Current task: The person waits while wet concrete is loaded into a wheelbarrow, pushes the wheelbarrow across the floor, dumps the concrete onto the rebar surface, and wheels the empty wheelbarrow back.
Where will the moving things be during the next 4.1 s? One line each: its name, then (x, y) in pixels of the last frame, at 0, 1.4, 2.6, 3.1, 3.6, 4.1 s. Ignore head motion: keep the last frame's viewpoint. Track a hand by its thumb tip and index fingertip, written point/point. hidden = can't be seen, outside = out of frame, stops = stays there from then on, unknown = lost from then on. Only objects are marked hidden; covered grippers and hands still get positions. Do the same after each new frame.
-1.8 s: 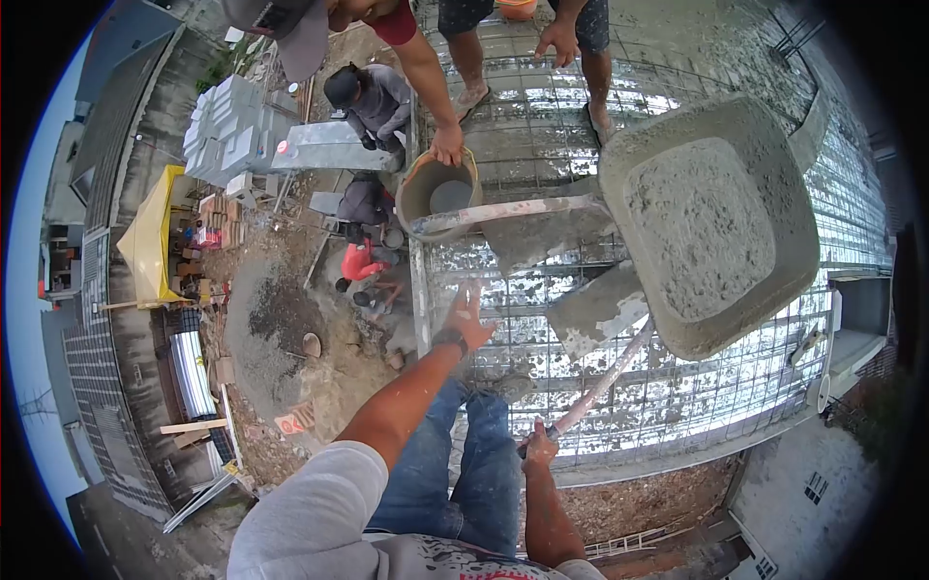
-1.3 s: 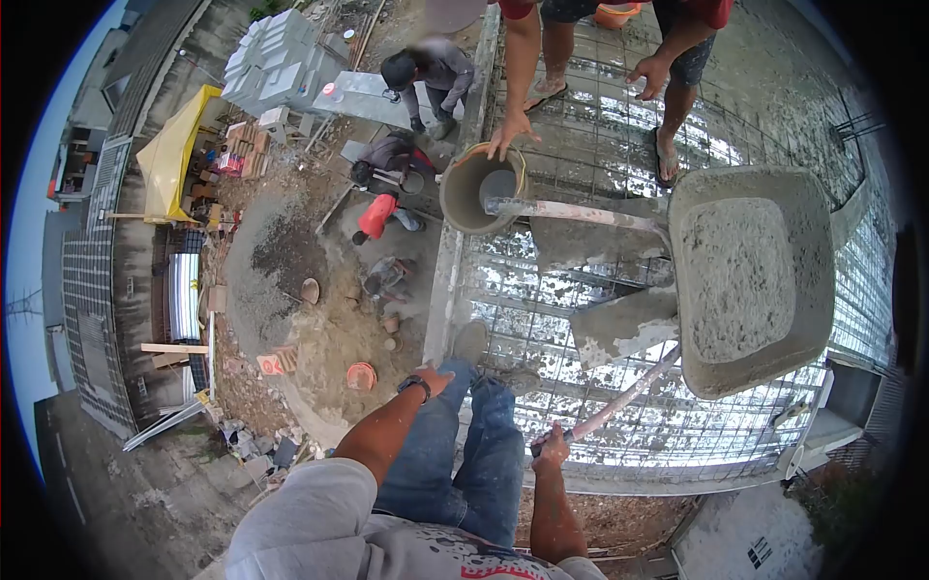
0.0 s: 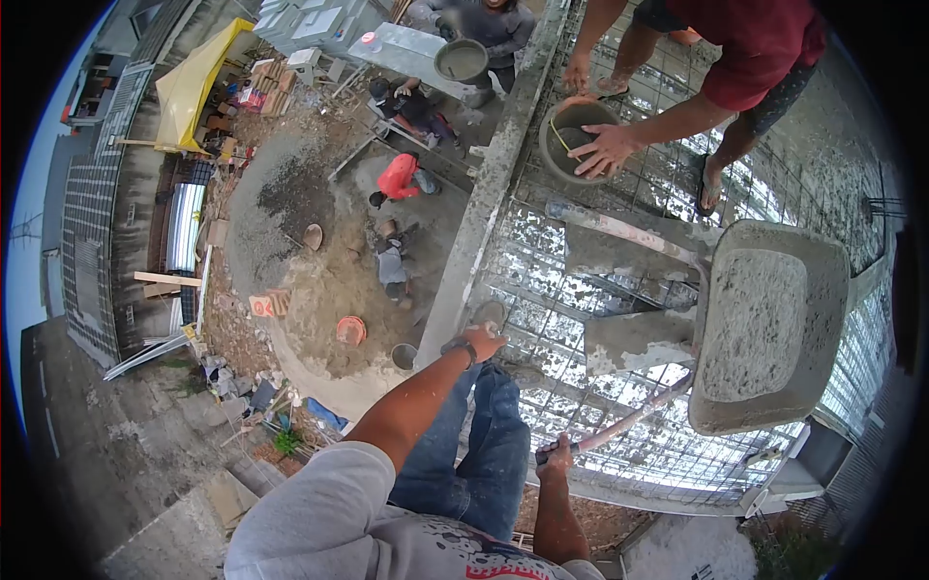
wheelbarrow with red handles: (761, 328) (769, 336) (770, 352) (768, 341) (754, 339) (751, 332)
left hand: (505, 339)/(490, 326) (549, 323)/(546, 289) (574, 259)/(590, 204) (583, 281)/(600, 220) (575, 276)/(582, 218) (565, 274)/(575, 220)

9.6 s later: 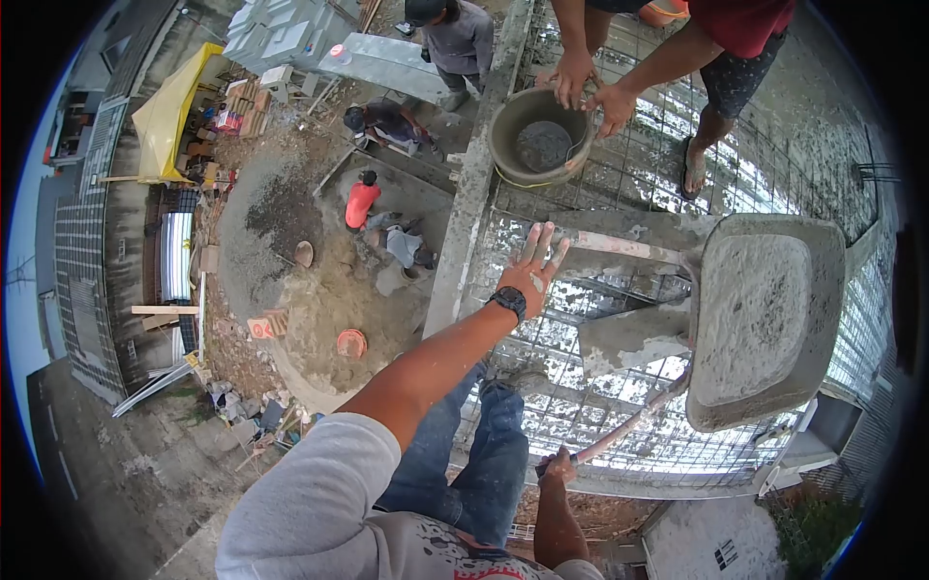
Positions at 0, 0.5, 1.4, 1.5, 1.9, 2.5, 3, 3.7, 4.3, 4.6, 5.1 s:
left hand: (538, 280)/(566, 239) (538, 280)/(565, 240) (540, 275)/(564, 240) (539, 275)/(564, 240) (537, 277)/(563, 241) (542, 284)/(569, 243) (565, 307)/(581, 249) (574, 309)/(585, 251) (571, 312)/(589, 252) (573, 316)/(591, 253) (560, 316)/(583, 248)

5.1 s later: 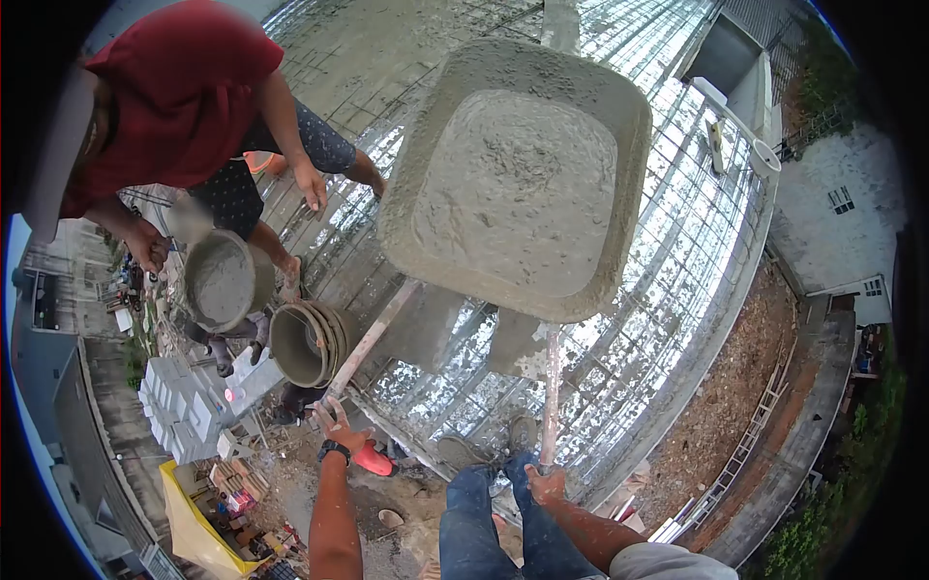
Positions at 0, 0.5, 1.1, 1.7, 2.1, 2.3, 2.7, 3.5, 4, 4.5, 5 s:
wheelbarrow with red handles: (514, 188) (518, 186) (515, 186) (516, 173) (521, 169) (527, 162) (540, 126) (554, 49) (574, 2) outside outside
left hand: (373, 432)/(326, 396) (367, 432)/(326, 397) (354, 425)/(316, 398) (345, 410)/(330, 400) (334, 400)/(314, 399) (321, 389)/(302, 386) (340, 319)/(319, 324) (396, 131)/(386, 146) (488, 48)/(477, 58) outside outside
right hand: (527, 467)/(538, 471) (529, 465)/(534, 471) (529, 464)/(534, 471) (526, 466)/(537, 481) (525, 475)/(533, 489) (531, 471)/(539, 482) (576, 432)/(569, 424) (617, 202)/(620, 219) (658, 80)/(667, 89) (655, 4)/(664, 6) outside

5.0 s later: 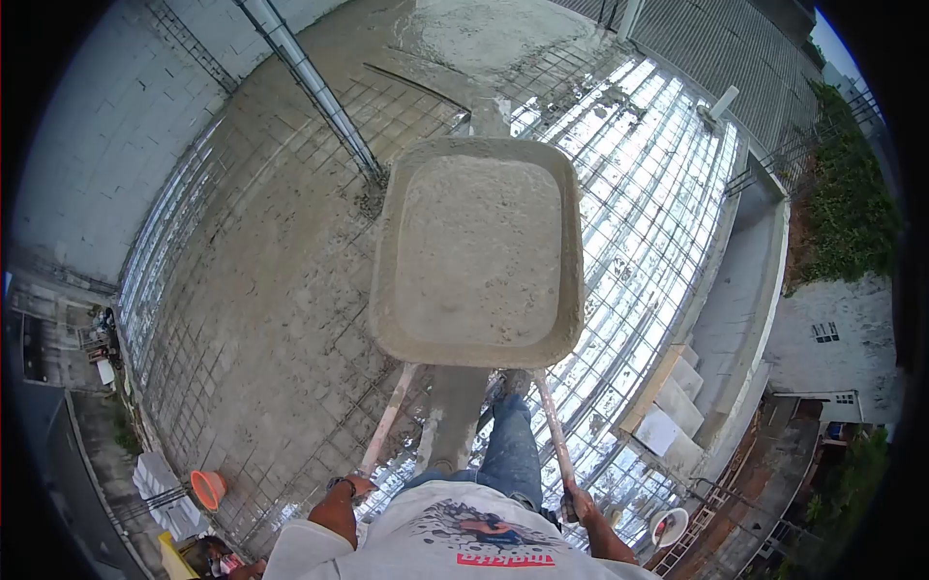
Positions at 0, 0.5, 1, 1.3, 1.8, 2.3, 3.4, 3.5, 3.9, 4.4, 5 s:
wheelbarrow with red handles: (478, 257) (482, 133) (477, 88) (479, 71) (463, 46) (418, 24) outside outside outside outside outside
left hand: (378, 491)/(370, 494) (407, 353)/(399, 363) (432, 255)/(436, 259) (491, 209)/(489, 217) (527, 131)/(524, 140) (493, 79)/(491, 87) (380, 12)/(381, 15) (375, 10)/(376, 13) outside/(345, 0) outside outside
right hand: (572, 480)/(566, 504) (603, 292)/(608, 322) (608, 195)/(621, 224) (616, 128)/(636, 147) (604, 64)/(619, 71) (528, 3)/(546, 7) outside outside outside outside outside

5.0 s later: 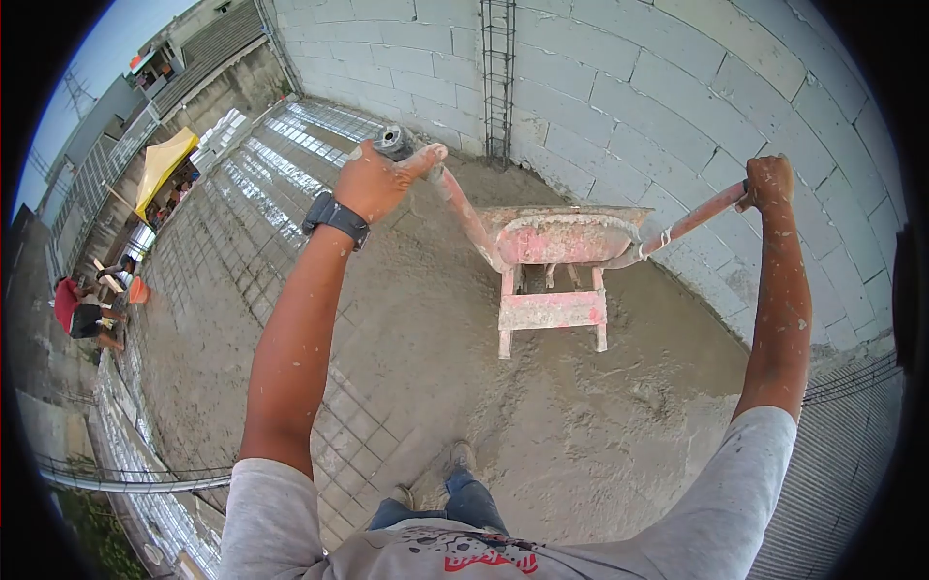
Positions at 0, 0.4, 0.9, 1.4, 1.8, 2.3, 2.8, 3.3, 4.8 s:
wheelbarrow with red handles: (556, 241) (559, 228) (538, 295) (500, 352) (455, 420) (404, 504) outside (435, 486) (363, 530)
left hand: (436, 156)/(385, 158) (453, 107)/(393, 104) (401, 285)/(395, 254) (354, 490)/(354, 487) (319, 495)/(310, 500) (251, 561)/(244, 533) (170, 414)/(174, 412) (188, 228)/(194, 253) (269, 572)/(284, 571)
right hand: (747, 213)/(759, 188) (750, 219)/(764, 195) (736, 339)/(757, 324) (572, 555)/(581, 555) outside outside outside (818, 311)/(798, 339) outside

